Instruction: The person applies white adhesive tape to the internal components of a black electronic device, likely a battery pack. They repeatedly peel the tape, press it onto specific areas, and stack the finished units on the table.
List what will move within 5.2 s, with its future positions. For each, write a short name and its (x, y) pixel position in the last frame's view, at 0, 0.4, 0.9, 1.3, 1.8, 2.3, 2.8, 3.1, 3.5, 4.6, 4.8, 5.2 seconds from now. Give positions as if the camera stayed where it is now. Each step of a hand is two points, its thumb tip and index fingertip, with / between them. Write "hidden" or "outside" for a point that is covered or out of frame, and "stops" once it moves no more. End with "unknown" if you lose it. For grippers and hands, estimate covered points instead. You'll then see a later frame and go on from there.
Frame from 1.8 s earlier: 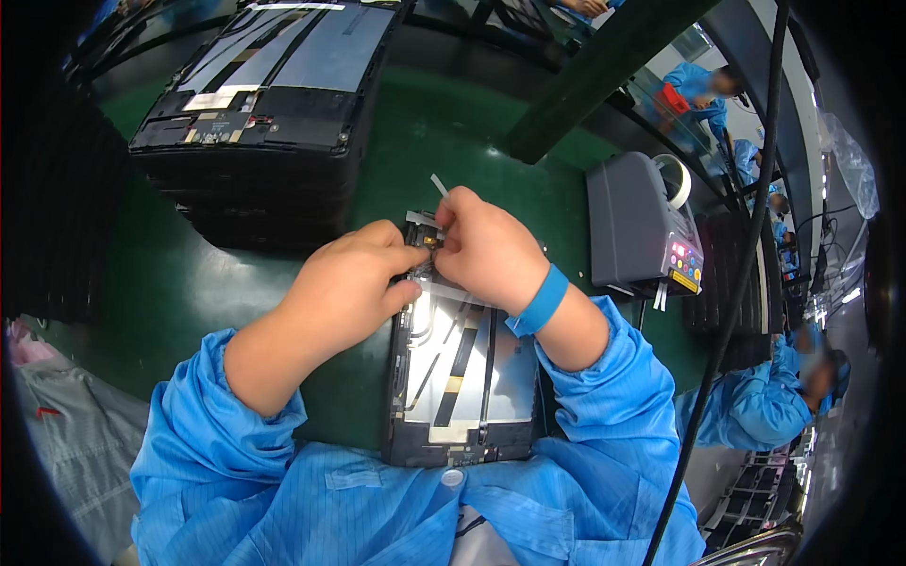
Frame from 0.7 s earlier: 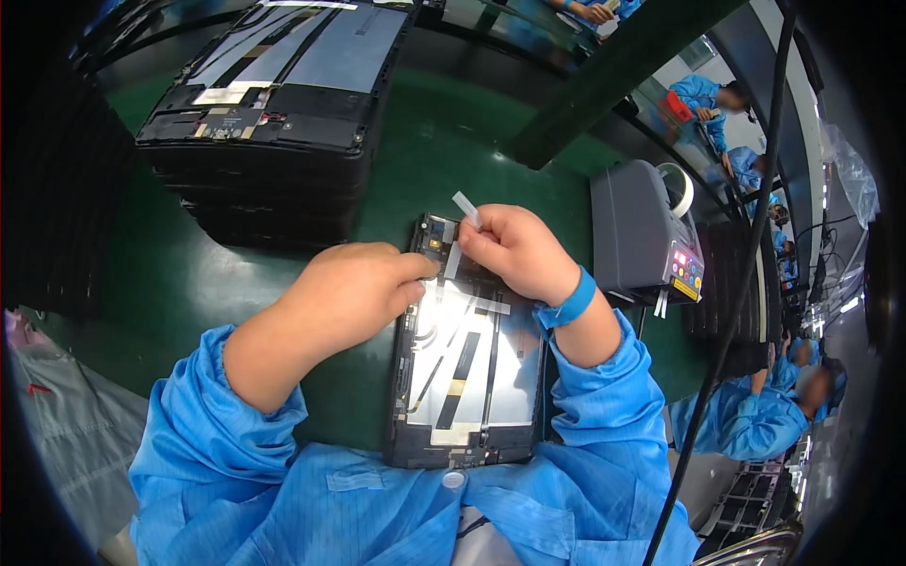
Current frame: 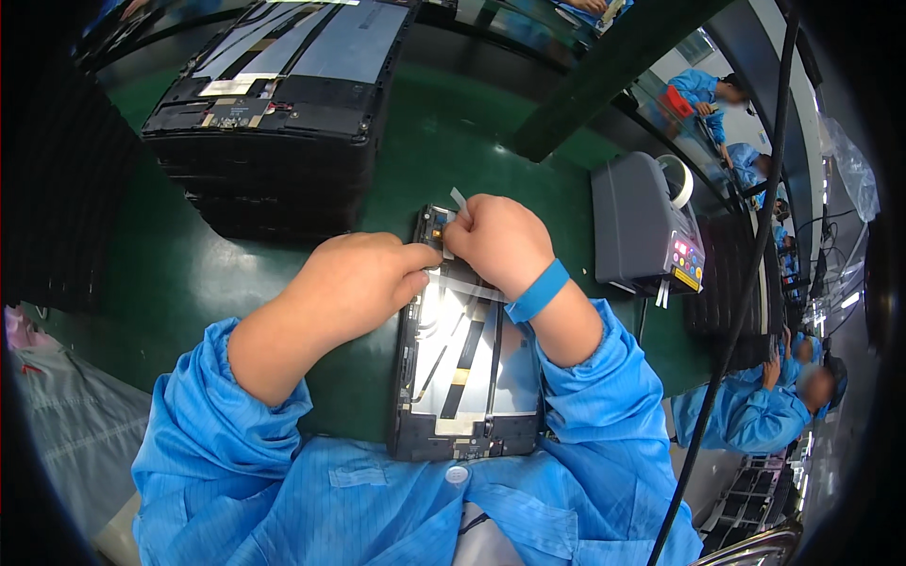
black tablet assembly with silver panel: (469, 340) (469, 340) (469, 340) (469, 340) (469, 340) (469, 340) (469, 340) (469, 340) (469, 340) (445, 127) outside (308, 0)
white tape strip: (460, 201) (463, 239) (507, 304) (544, 364) (568, 248) (527, 216) (520, 283) (516, 275) (519, 275) hidden hidden hidden
left hand: (417, 281)/(429, 261) (417, 283)/(428, 263) (454, 343)/(466, 296) (536, 372)/(534, 359) (531, 281)/(530, 268) (506, 293)/(522, 271) (502, 279)/(517, 266) (505, 274)/(516, 265) (511, 277)/(514, 267) (77, 107)/outside unknown
right hand: (458, 231)/(466, 232) (476, 266)/(452, 250) (489, 346)/(490, 337) (551, 369)/(557, 357) (570, 259)/(565, 262) (517, 263)/(527, 231) (534, 277)/(537, 275) (526, 272)/(532, 270) (525, 273)/(533, 271) (577, 197)/(554, 138) outside/(392, 30) (560, 279)/(577, 195)

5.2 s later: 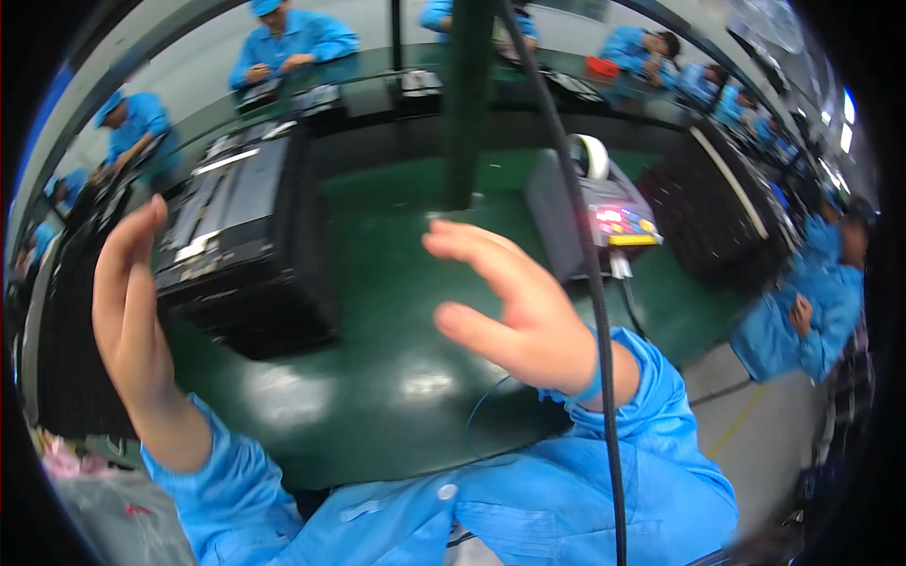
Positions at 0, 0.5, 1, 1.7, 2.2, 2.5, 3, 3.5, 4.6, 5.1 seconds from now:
black tablet assembly with silver panel: (739, 175) (739, 175) (736, 172) (732, 179) (732, 209) (728, 209) (729, 207) (494, 339) stops
short stack of black tablet assemblies: (718, 191) (718, 191) (712, 191) (704, 204) (704, 237) (689, 230) (657, 251) (507, 448) hidden hidden
stack of black tablet assemblies: (685, 216) (685, 216) (681, 219) (681, 231) (684, 257) (676, 246) stops
white tape strip: hidden hidden hidden hidden hidden hidden hidden hidden (616, 260) (532, 251)
white tape strip: hidden hidden hidden hidden hidden hidden hidden hidden (621, 260) (541, 237)
left hand: (136, 274)/(157, 221) (634, 388)/(633, 383) (678, 287)/(663, 271) (685, 304)/(646, 252) (703, 312)/(655, 265) unknown
right hand: (439, 310)/(432, 243) (744, 268)/(733, 269) (740, 261)/(714, 258) (722, 263)/(709, 247) (747, 253)/(724, 240) (783, 221)/(760, 196) (771, 239)/(737, 205) (577, 355)/(527, 331) (612, 271)/(602, 281) (508, 345)/(508, 333)

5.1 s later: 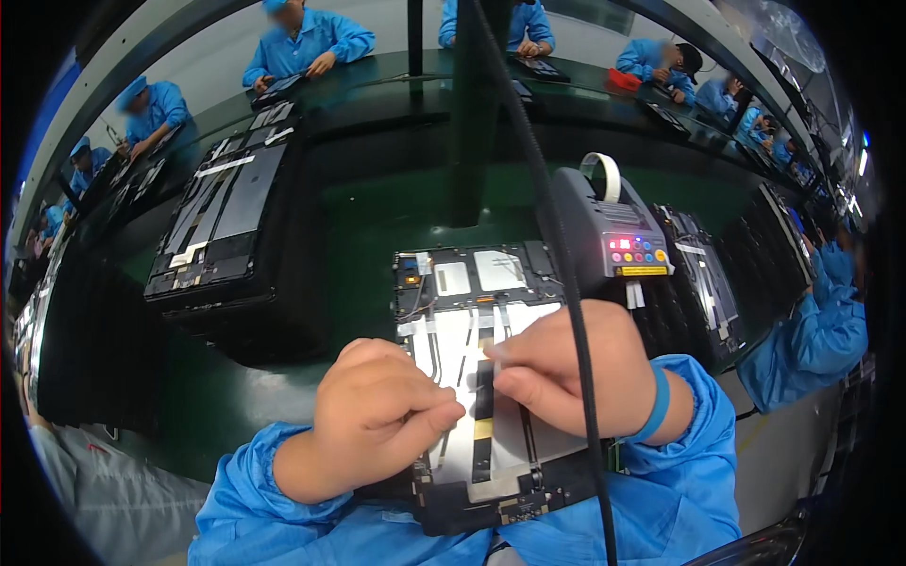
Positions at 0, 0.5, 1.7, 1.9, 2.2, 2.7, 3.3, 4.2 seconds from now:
white tape strip: (540, 280) (397, 263) (433, 302) (433, 293) (433, 279) (408, 313) (441, 271) (436, 273)
white tape strip: (551, 267) (416, 231) (400, 256) (417, 243) (410, 237) (412, 267) (437, 240) (436, 239)
left hand: (459, 413)/(451, 405) (414, 345)/(401, 304) (423, 352)/(422, 304) (428, 352)/(422, 301) (427, 353)/(421, 303) (429, 349)/(420, 301) (430, 348)/(423, 300) (423, 347)/(429, 289)
right hand: (500, 388)/(502, 375) (444, 289)/(436, 259) (428, 286)/(425, 270) (435, 278)/(431, 261) (441, 258)/(435, 252) (420, 299)/(424, 279) (440, 261)/(454, 264) (449, 270)/(464, 263)

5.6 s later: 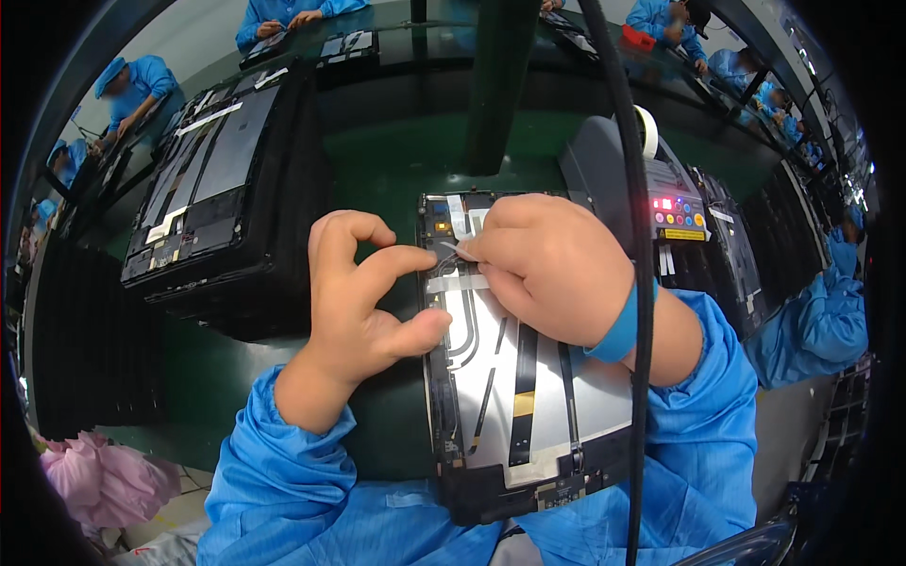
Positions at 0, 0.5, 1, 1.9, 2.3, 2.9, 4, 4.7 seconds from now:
white tape strip: (460, 250) (457, 201) (457, 207) (479, 250) hidden hidden (566, 231) (562, 237)
left hand: (451, 323)/(421, 255) (444, 316)/(440, 258) (455, 315)/(442, 254) (459, 311)/(443, 249) (493, 381)/(463, 274) (596, 329)/(601, 286) (541, 275)/(552, 229) (550, 241)/(536, 228)
right hand: (494, 263)/(473, 248) (478, 240)/(474, 224) (475, 234)/(480, 221) (514, 260)/(485, 250) (566, 362)/(569, 353) (657, 327)/(657, 327) (592, 220)/(592, 217) (569, 224)/(577, 224)

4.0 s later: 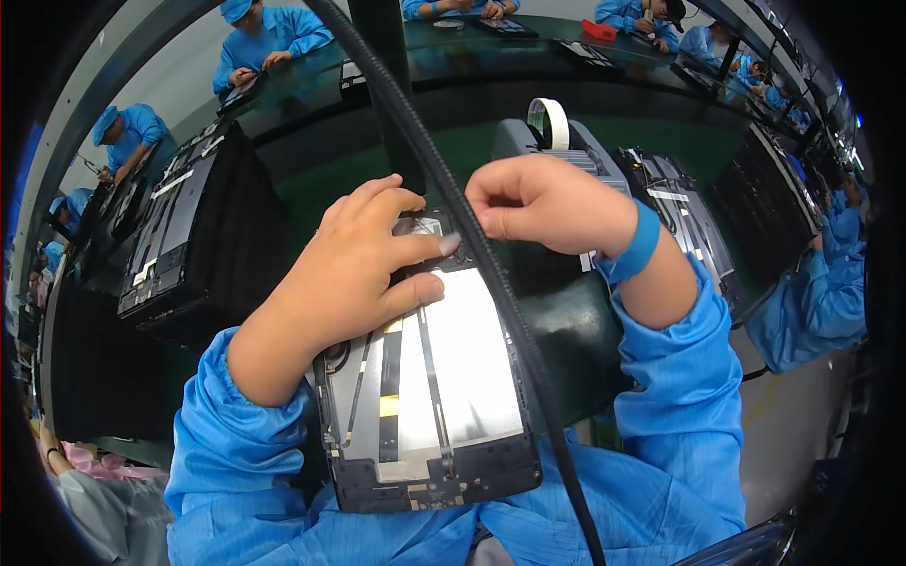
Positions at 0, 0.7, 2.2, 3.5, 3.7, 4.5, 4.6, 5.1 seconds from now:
white tape strip: hidden hidden hidden (375, 400) (359, 396) (333, 254) (344, 249) (353, 280)
white tape strip: hidden hidden hidden (407, 370) (385, 379) (333, 216) (346, 213) (344, 241)
left hand: (429, 289)/(439, 243) (443, 254)/(434, 244) (61, 266)/(89, 225) (382, 410)/(372, 403) (366, 398)/(359, 379) (341, 334)/(336, 303) (341, 335)/(336, 302) (348, 331)/(352, 291)
right hand: (474, 228)/(480, 225) (471, 235)/(483, 234) (201, 206)/(249, 165) (399, 419)/(394, 374) (385, 395)/(380, 367) (363, 266)/(351, 244) (370, 267)/(361, 243) (360, 268)/(360, 260)

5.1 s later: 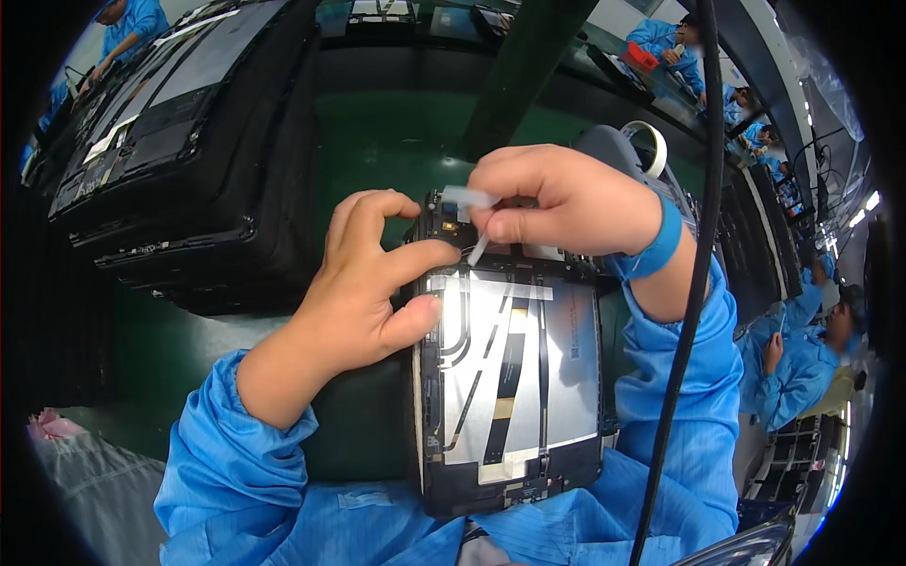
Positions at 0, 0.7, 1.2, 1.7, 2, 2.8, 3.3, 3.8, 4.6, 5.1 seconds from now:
white tape strip: (477, 250) (454, 253) (461, 254) (465, 247) (466, 245) (463, 224) (463, 224) hidden hidden hidden
white tape strip: (467, 197) (484, 169) (478, 197) (473, 192) (480, 189) (499, 244) (537, 421) (626, 265) (577, 188) hidden
left hand: (432, 308)/(440, 257) (436, 309)/(438, 260) (435, 309)/(439, 259) (429, 310)/(442, 260) (432, 307)/(443, 257) (426, 306)/(447, 263) (531, 448)/(532, 425) (579, 294)/(598, 249) (531, 299)/(559, 256) (540, 266)/(544, 250)
right hand: (483, 236)/(484, 227) (478, 208)/(476, 219) (466, 237)/(472, 241) (465, 226)/(483, 234) (468, 223)/(501, 225) (522, 277)/(481, 256) (542, 426)/(544, 410) (628, 286)/(619, 287) (560, 247)/(566, 201) (563, 253)/(558, 251)

